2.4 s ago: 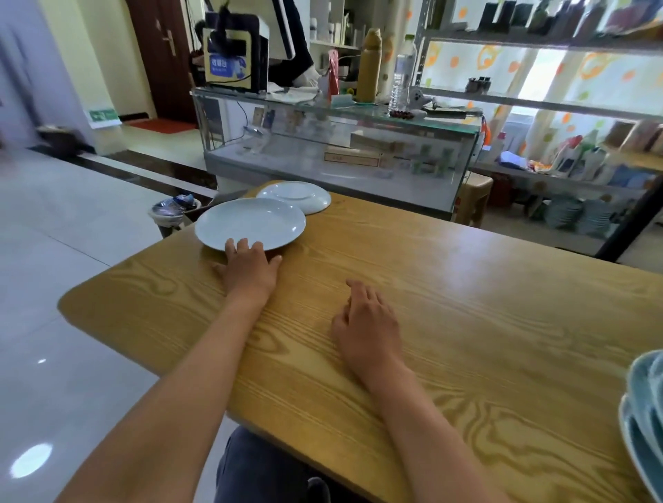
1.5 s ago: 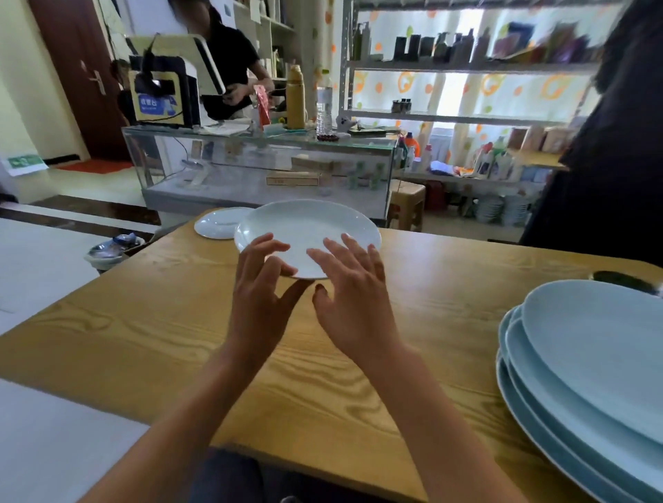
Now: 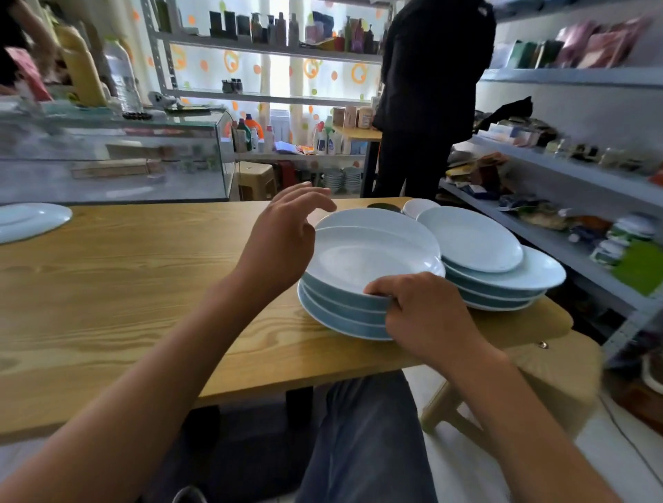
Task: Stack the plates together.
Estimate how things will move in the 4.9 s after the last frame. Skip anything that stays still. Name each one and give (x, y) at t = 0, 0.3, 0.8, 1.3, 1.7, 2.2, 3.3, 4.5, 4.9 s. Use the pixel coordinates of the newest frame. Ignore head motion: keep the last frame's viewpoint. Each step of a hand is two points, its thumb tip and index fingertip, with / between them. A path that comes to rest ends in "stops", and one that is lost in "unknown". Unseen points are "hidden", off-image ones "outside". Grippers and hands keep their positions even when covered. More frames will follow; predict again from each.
small pale blue plate: (23, 220) (23, 220) (23, 220) (23, 220) (3, 214) (30, 228) (51, 386) (370, 118) (482, 212)
left hand: (296, 219)/(329, 205) (252, 229)/(283, 213) (74, 310)/(87, 280) (50, 258)/(39, 241) (33, 227)/(18, 211) (55, 242)/(34, 225) (1, 490)/(30, 413) (333, 86)/(327, 80) (416, 156)/(419, 174)
right hand: (391, 300)/(361, 288) (336, 281)/(306, 257) (159, 291)/(128, 274) (99, 253)/(92, 236) (89, 242)/(80, 229) (93, 244)/(91, 231) (121, 334)/(117, 323) (371, 166)/(355, 133) (477, 222)/(468, 210)

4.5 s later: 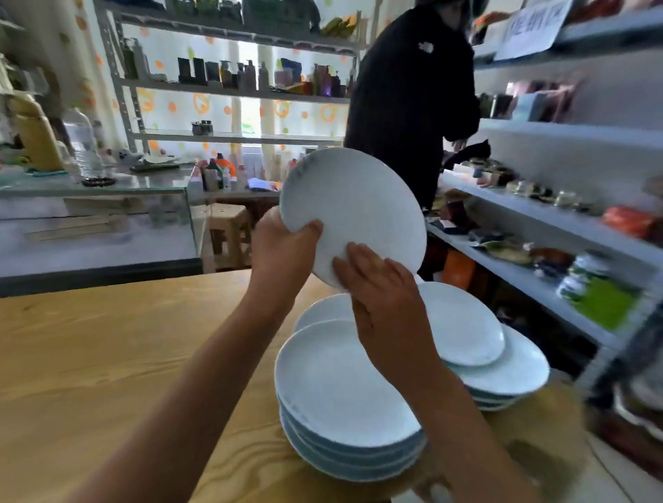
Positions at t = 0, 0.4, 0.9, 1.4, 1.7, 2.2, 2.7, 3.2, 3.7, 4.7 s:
large pale blue plate: (345, 381) (345, 381) (345, 381) (345, 381) (345, 381) (358, 381) (299, 365) (235, 331) (212, 309) (125, 270)
small pale blue plate: (352, 216) (468, 294) (474, 339) (486, 346) stops
stack of large pale blue plates: (347, 399) (347, 399) (347, 399) (347, 399) (347, 399) (359, 394) (305, 380) (252, 350) (235, 329) (149, 288)
left hand: (316, 214)/(309, 207) (403, 273)/(408, 287) (347, 332)/(352, 322) (306, 340)/(304, 317) (284, 346)/(285, 343) (268, 362)/(291, 369) (218, 360)/(239, 358) (158, 380)/(194, 375) (143, 368)/(183, 364) (57, 318)/(97, 317)
right hand: (359, 292)/(341, 258) (470, 339)/(458, 319) (478, 369)/(463, 349) (480, 387)/(460, 361) (460, 413)/(435, 388) (424, 459)/(417, 403) (365, 462)/(369, 403) (277, 438)/(276, 384) (283, 375)/(274, 349) (191, 322)/(188, 308)

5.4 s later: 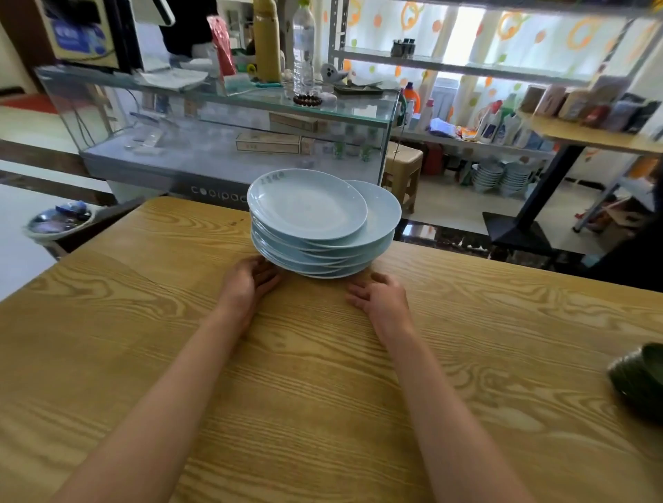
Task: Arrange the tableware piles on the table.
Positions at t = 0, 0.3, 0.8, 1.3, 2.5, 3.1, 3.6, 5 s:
small pale blue plate: outside outside outside outside outside (578, 414) (534, 325) (493, 250)
stack of small pale blue plates: outside outside outside outside (608, 493) (492, 381) (477, 324) (466, 261)
left hand: (256, 264)/(271, 258) (320, 339)/(319, 322) outside/(623, 475) outside outside (476, 475)/(502, 471) (455, 374)/(473, 364) (503, 386)/(509, 345)
right hand: (361, 297)/(366, 275) (379, 354)/(382, 327) outside unknown

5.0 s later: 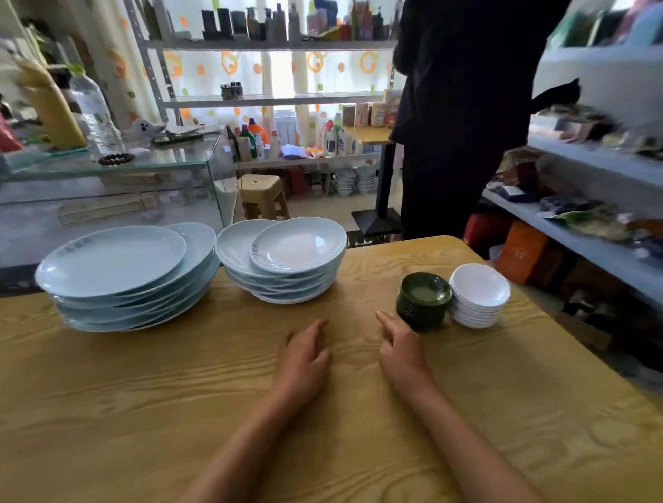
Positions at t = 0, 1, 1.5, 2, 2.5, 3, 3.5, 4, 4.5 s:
stack of dark green dishes: (424, 300) (390, 268) (369, 253) (365, 266) stops
stack of small white bowls: (478, 295) (478, 295) (478, 295) (478, 295) (479, 287) (424, 247) (420, 251) stops
left hand: (327, 349)/(325, 315) (384, 282)/(385, 268) (369, 275)/(371, 245) (410, 346)/(434, 321) (468, 325)/(481, 297) (420, 285)/(424, 254) (414, 291)/(410, 260) (410, 331)/(407, 326) (301, 365)/(305, 349)
right hand: (386, 342)/(376, 311) (410, 315)/(407, 273) (388, 289)/(387, 260) (477, 369)/(465, 342) (488, 308)/(507, 287) (439, 286)/(446, 246) (447, 292)/(453, 258) (441, 338)/(435, 315) (380, 363)/(382, 337)

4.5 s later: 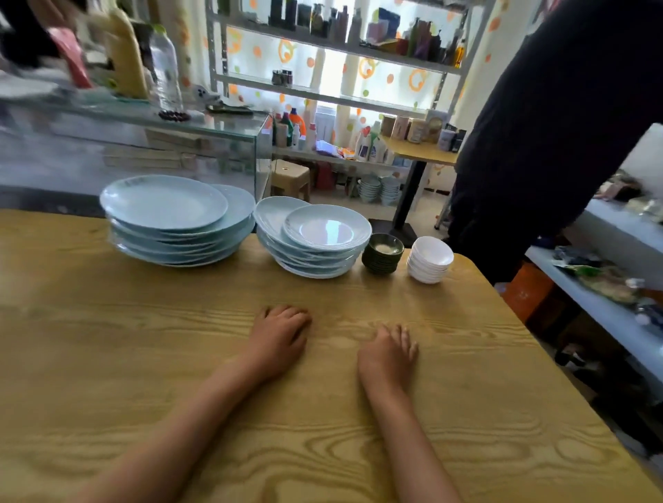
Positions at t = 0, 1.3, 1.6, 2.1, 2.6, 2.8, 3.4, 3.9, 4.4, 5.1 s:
large pale blue plate: (164, 202) (184, 211) (183, 211) (184, 212) (187, 213) (188, 213) (183, 214) (180, 215) (178, 214) (215, 228)
stack of large pale blue plates: (179, 223) (195, 229) (194, 229) (194, 229) (196, 230) (196, 229) (191, 230) (187, 231) (187, 232) (196, 237)
left hand: (307, 329)/(311, 318) (102, 227)/(120, 234) (98, 225)/(118, 230) (99, 224)/(117, 233) (104, 222)/(115, 216) (105, 222)/(116, 214) (110, 225)/(120, 223) (89, 214)/(96, 204) (101, 226)/(109, 218) (111, 219)/(116, 213)
right hand: (376, 344)/(381, 323) (225, 237)/(234, 224) (225, 238)/(232, 229) (224, 235)/(228, 237) (227, 241)/(222, 242) (230, 229)/(237, 218) (221, 236)/(226, 226) (219, 239)/(244, 213) (227, 246)/(228, 226) (226, 247)/(232, 222)

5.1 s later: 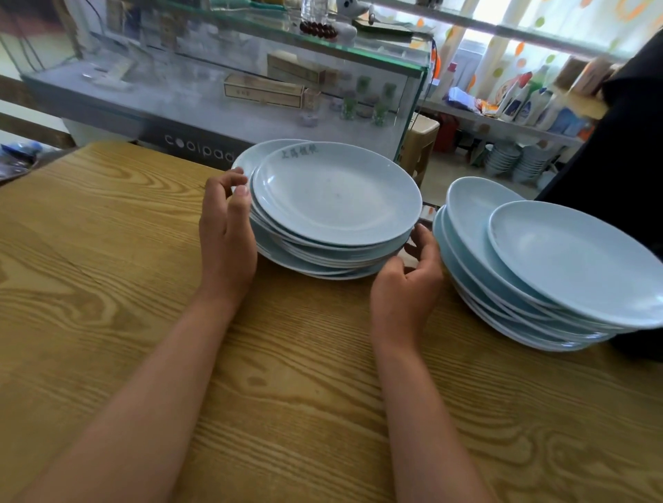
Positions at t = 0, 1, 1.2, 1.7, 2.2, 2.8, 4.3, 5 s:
large pale blue plate: (337, 194) (343, 202) (330, 204) (329, 205) (332, 201) (331, 200) (354, 203) (354, 203)
small pale blue plate: (578, 263) (578, 263) (578, 263) (578, 263) (578, 263) (578, 263) (619, 271) (620, 276)
stack of large pale blue plates: (329, 215) (334, 219) (328, 220) (329, 221) (332, 217) (330, 216) (351, 219) (351, 219)
stack of small pale blue plates: (547, 271) (547, 271) (547, 271) (547, 271) (547, 271) (547, 271) (569, 282) (573, 283)
left hand: (240, 189)/(247, 177) (235, 189)/(240, 188) (234, 189)/(251, 186) (257, 196)/(272, 196) (270, 191)/(249, 174) (248, 196)/(261, 192) (458, 248)/(461, 233) (457, 255)/(458, 260)
right hand: (395, 261)/(412, 219) (390, 273)/(422, 218) (390, 272)/(400, 228) (389, 274)/(397, 226) (380, 281)/(406, 219) (388, 269)/(395, 228) outside/(662, 304) outside/(635, 323)

